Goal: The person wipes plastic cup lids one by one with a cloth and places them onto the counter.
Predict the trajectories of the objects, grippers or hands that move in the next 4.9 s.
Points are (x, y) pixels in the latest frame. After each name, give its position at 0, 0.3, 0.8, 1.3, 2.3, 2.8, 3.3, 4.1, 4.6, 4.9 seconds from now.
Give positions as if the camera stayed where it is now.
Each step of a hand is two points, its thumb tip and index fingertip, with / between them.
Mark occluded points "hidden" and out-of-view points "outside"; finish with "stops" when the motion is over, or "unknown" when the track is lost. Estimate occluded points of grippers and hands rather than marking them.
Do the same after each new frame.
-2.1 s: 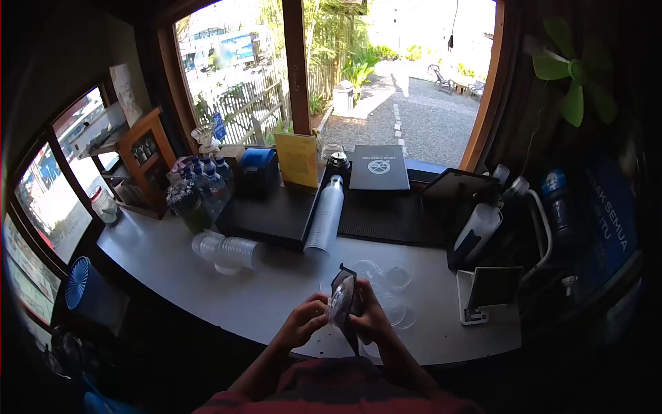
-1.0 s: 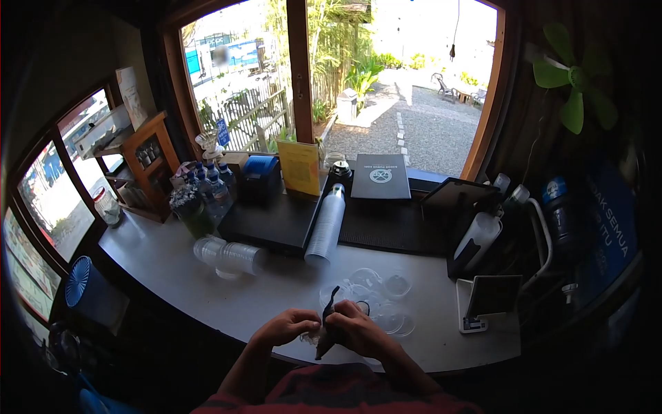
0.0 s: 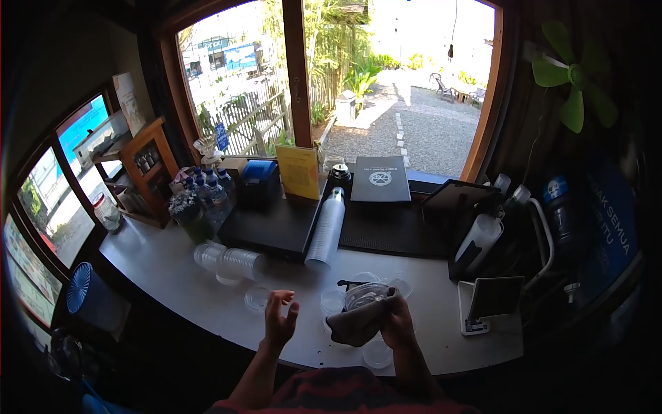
grey-brown cloth with dark edging: (359, 322) (350, 325) (342, 329) (345, 324) (348, 307) (352, 298) (361, 296) (352, 306) (357, 311) (354, 317)
clear plastic cup lid: (364, 296) (349, 304) (344, 301) (327, 299) (330, 317) (376, 347) (352, 307) (353, 295) (338, 307) (332, 305)
left hand: (299, 303)/(291, 295) (341, 318)/(333, 304) (328, 311)/(324, 314) (315, 303)/(312, 309) (317, 323)/(308, 319) (372, 356)/(367, 352) (364, 322)/(362, 314) (362, 342)/(356, 303) (328, 311)/(317, 292) (321, 313)/(327, 285)
right hand: (382, 300)/(374, 291) (356, 311)/(354, 302) (359, 309)/(355, 294) (382, 300)/(369, 292) (364, 296)/(367, 285) (377, 296)/(362, 275) (342, 312)/(372, 284) (357, 319)/(344, 311) (355, 305)/(356, 295) (359, 300)/(353, 303)

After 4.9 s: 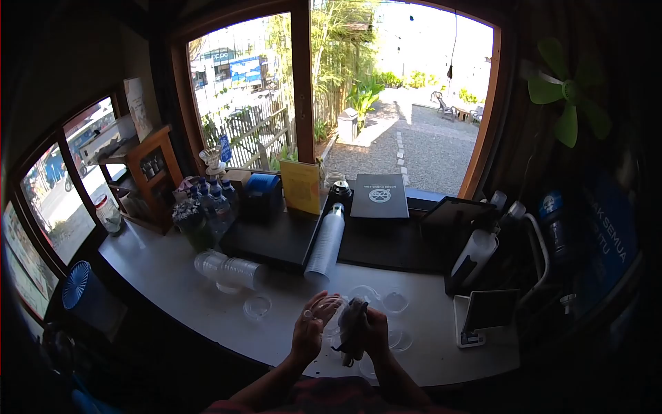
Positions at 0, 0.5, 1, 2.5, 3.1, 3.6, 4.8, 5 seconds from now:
grey-brown cloth with dark edging: (352, 326) (356, 313) (348, 316) (431, 319) (412, 324) (354, 327) (364, 331) (364, 337)
clear plastic cup lid: (258, 307) (258, 307) (258, 307) (258, 307) (261, 303) (308, 300) (343, 323) (346, 328)
clear plastic cup lid: (330, 316) (344, 310) (334, 316) (334, 313) (334, 313) hidden hidden hidden
left hand: (320, 320)/(326, 293) (343, 328)/(342, 295) (342, 330)/(331, 301) (313, 313)/(306, 300) (265, 317)/(263, 311) (309, 317)/(303, 314) (330, 308)/(337, 313) (330, 312)/(337, 315)
right hand: (357, 310)/(351, 313) (349, 328)/(339, 316) (345, 329)/(336, 327) (474, 308)/(461, 302) (452, 309)/(440, 302) (346, 341)/(342, 334) (357, 331)/(355, 326) (361, 331)/(357, 325)

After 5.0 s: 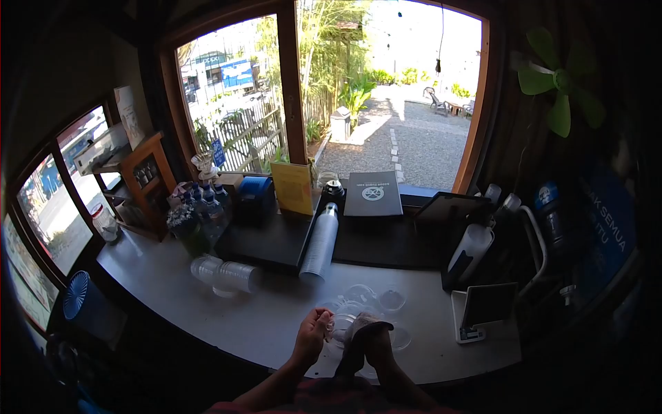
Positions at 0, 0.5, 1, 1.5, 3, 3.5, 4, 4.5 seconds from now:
grey-brown cloth with dark edging: (360, 336) (343, 345) (335, 341) (347, 336) (363, 328) (417, 316) (428, 318) (425, 317)
clear plastic cup lid: (339, 328) (326, 327) (325, 331) (331, 322) (343, 323) (350, 309) stops
left hand: (324, 313)/(332, 316) (310, 307)/(316, 310) (316, 315)/(319, 314) (310, 309)/(325, 305) (316, 319)/(330, 319) (345, 323)/(348, 314) (257, 292)/(250, 281) (245, 286)/(242, 281)
right hand: (357, 331)/(353, 325) (344, 342)/(337, 335) (342, 337)/(330, 335) (353, 323)/(348, 319) (368, 311)/(365, 307) (461, 305)/(447, 293) (468, 312)/(455, 298) (463, 308)/(447, 296)

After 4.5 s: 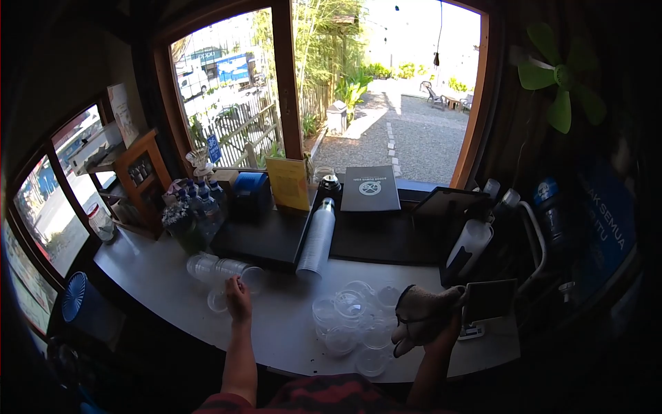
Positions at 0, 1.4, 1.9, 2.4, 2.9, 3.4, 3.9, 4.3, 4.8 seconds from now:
grey-brown cloth with dark edging: (424, 315) (377, 310) (332, 312) (335, 312) (341, 313) (345, 310) (356, 305) (351, 307) (363, 304)
clear plastic cup lid: (251, 280) (292, 295) (313, 335) (317, 343) (319, 349) (313, 343) (281, 339) (328, 345) (341, 352)
clear plastic cup lid: (254, 282) hidden (264, 294) stops
left hand: (241, 284)/(239, 279) (277, 288)/(276, 289) (305, 316)/(307, 278) (311, 319)/(318, 291) (321, 330)/(324, 296) (319, 316)/(325, 285) (303, 303)/(299, 310) (332, 327)/(336, 330) (341, 344)/(346, 346)
right hand: (463, 305)/(446, 294) (404, 319)/(383, 301) (336, 357)/(320, 335) (343, 356)/(323, 326) (351, 354)/(324, 324) (337, 332)/(337, 318) (372, 336)/(352, 325) (328, 338)/(337, 314) (357, 322)/(350, 314)

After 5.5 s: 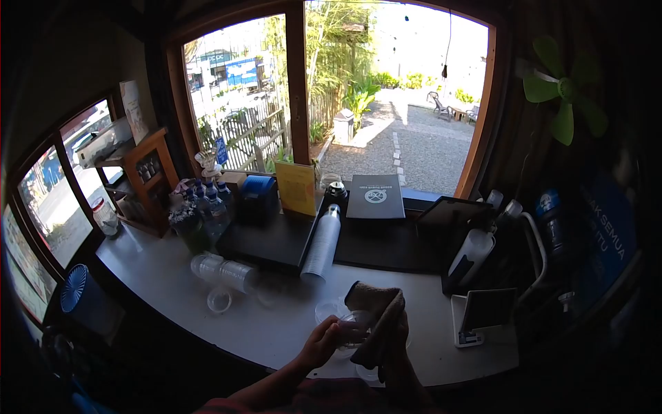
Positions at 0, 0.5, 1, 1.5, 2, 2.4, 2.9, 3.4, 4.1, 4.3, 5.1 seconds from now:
grey-brown cloth with dark edging: (376, 319) (422, 311) (463, 316) (447, 315) (361, 318) (358, 311) (348, 317) (351, 341) (359, 324) (352, 313) (342, 318)
clear plastic cup lid: (355, 328) (355, 314) (379, 337) stops
clear plastic cup lid: (269, 293) (269, 293) (269, 293) (280, 299) (335, 297) (343, 309) (332, 300) (339, 311) (348, 324) (346, 318) (322, 297)
left hand: (332, 322)/(341, 330) (339, 315)/(337, 311) (321, 307)/(316, 300) (284, 312)/(280, 301) (332, 312)/(332, 308) (336, 327)/(336, 323) (326, 319)/(326, 314) (342, 339)/(348, 321) (336, 320)/(344, 322) (338, 321)/(345, 317) (306, 299)/(317, 301)
right hand: (395, 305)/(384, 300) (453, 295)/(445, 285) (480, 294)/(475, 283) (478, 296)/(475, 285) (359, 324)/(348, 311) (339, 331)/(348, 307) (328, 343)/(333, 314) (351, 330)/(349, 316) (366, 316)/(372, 305) (339, 329)/(361, 304) (339, 334)/(331, 329)

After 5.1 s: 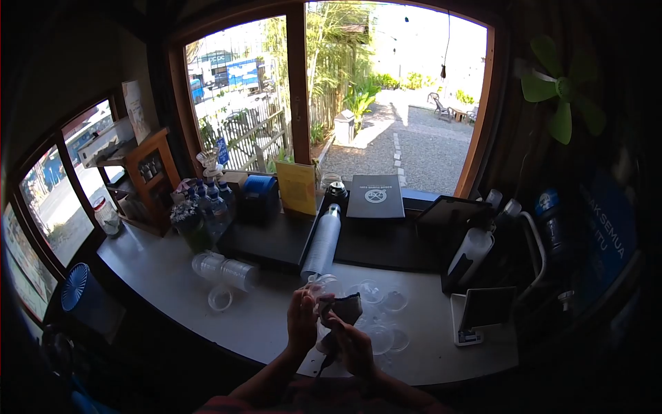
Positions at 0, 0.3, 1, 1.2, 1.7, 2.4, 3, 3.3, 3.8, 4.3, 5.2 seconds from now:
grey-brown cloth with dark edging: (341, 315) (352, 321) (333, 335) (351, 330) (414, 313) (397, 321) (393, 312) (331, 312) (335, 313) (337, 326) (334, 320)
clear plastic cup lid: (322, 293) (327, 312) (322, 315) (325, 314) (333, 309) hidden hidden hidden hidden hidden hidden
clear plastic cup lid: (220, 298) (220, 298) (220, 298) (220, 298) (220, 298) (230, 301) (226, 288) (305, 295) (323, 299) (325, 297) (322, 307)
left hand: (306, 296)/(317, 297) (302, 295)/(315, 293) (303, 296)/(313, 298) (314, 291)/(321, 295) (310, 299)/(301, 292) (240, 316)/(237, 310) (240, 298)/(237, 302) (315, 314)/(316, 311) (322, 321)/(328, 323) (301, 308)/(310, 312) (324, 335)/(315, 290)
right hand: (339, 330)/(331, 325) (370, 307)/(356, 306) (327, 331)/(328, 331) (372, 309)/(364, 311) (462, 300)/(442, 289) (444, 301)/(422, 293) (437, 313)/(415, 295) (339, 335)/(335, 307) (329, 329)/(334, 301) (353, 316)/(338, 308) (353, 345)/(317, 330)

